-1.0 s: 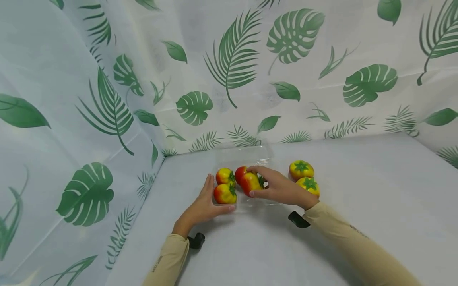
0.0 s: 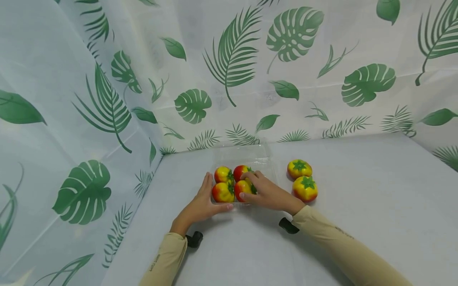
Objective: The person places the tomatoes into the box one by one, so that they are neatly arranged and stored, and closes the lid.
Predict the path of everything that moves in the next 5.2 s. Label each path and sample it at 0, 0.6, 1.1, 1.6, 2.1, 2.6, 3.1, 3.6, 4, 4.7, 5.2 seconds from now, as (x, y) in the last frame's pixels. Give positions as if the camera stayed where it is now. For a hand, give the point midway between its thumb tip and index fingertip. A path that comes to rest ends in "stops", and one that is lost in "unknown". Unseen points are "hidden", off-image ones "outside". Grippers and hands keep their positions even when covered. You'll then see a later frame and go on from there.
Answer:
red and yellow tomato: (299, 169) (299, 169) (299, 169) (299, 169) (299, 169) (299, 169) (299, 169) (299, 169) (300, 169) (304, 166) (309, 163)
right hand: (248, 188) (247, 189) (248, 189) (250, 185) (265, 169) (291, 156) (306, 156) (306, 162) (303, 164) (308, 164) (309, 159)

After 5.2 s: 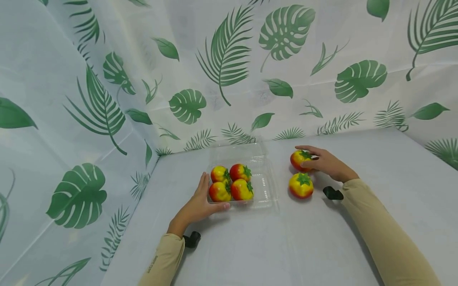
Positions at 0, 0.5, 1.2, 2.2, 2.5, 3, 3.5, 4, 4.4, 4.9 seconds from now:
red and yellow tomato: (302, 160) (302, 151) (282, 154) (260, 165) (258, 167) (258, 170) stops
right hand: (304, 156) (304, 147) (286, 150) (265, 163) (264, 166) (263, 170) (263, 171) (265, 171) (263, 169) (263, 161)

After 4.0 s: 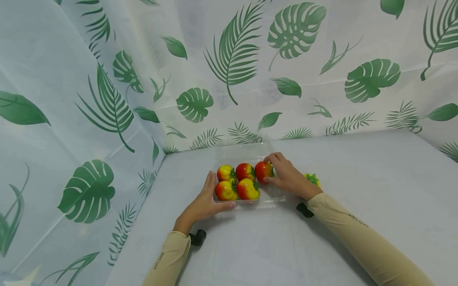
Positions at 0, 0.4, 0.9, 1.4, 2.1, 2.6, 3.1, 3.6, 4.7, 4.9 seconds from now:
red and yellow tomato: (311, 182) (311, 182) (311, 182) (311, 182) (311, 182) (309, 186) (307, 185) (308, 183) (294, 171) (288, 168)
right hand: (271, 171) (270, 169) (270, 161) (285, 159) (311, 167) (308, 176) (305, 183) (304, 180) (292, 173) (284, 172)

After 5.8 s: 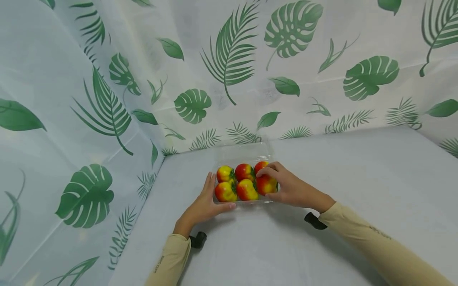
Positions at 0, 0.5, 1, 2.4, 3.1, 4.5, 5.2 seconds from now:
right hand: (268, 187) (267, 188) (265, 189) (284, 162) (284, 157) stops

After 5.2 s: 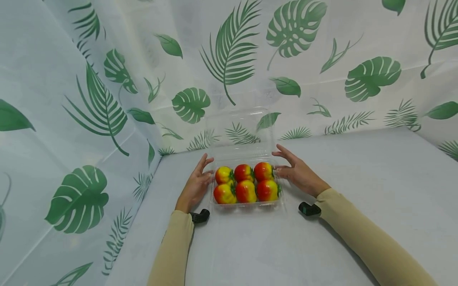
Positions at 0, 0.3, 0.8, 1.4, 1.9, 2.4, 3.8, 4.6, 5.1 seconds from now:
left hand: (217, 163) (219, 164) (219, 166) (219, 171) (219, 171) (217, 180) (223, 197) stops

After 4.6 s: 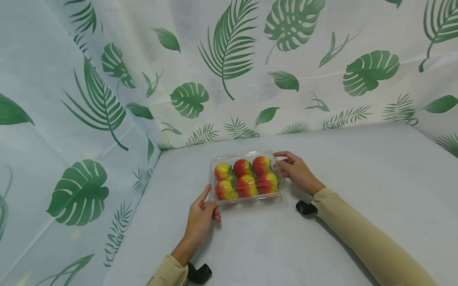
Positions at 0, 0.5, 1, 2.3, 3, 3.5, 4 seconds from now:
right hand: (282, 158) (283, 158) (289, 163) (289, 182) stops

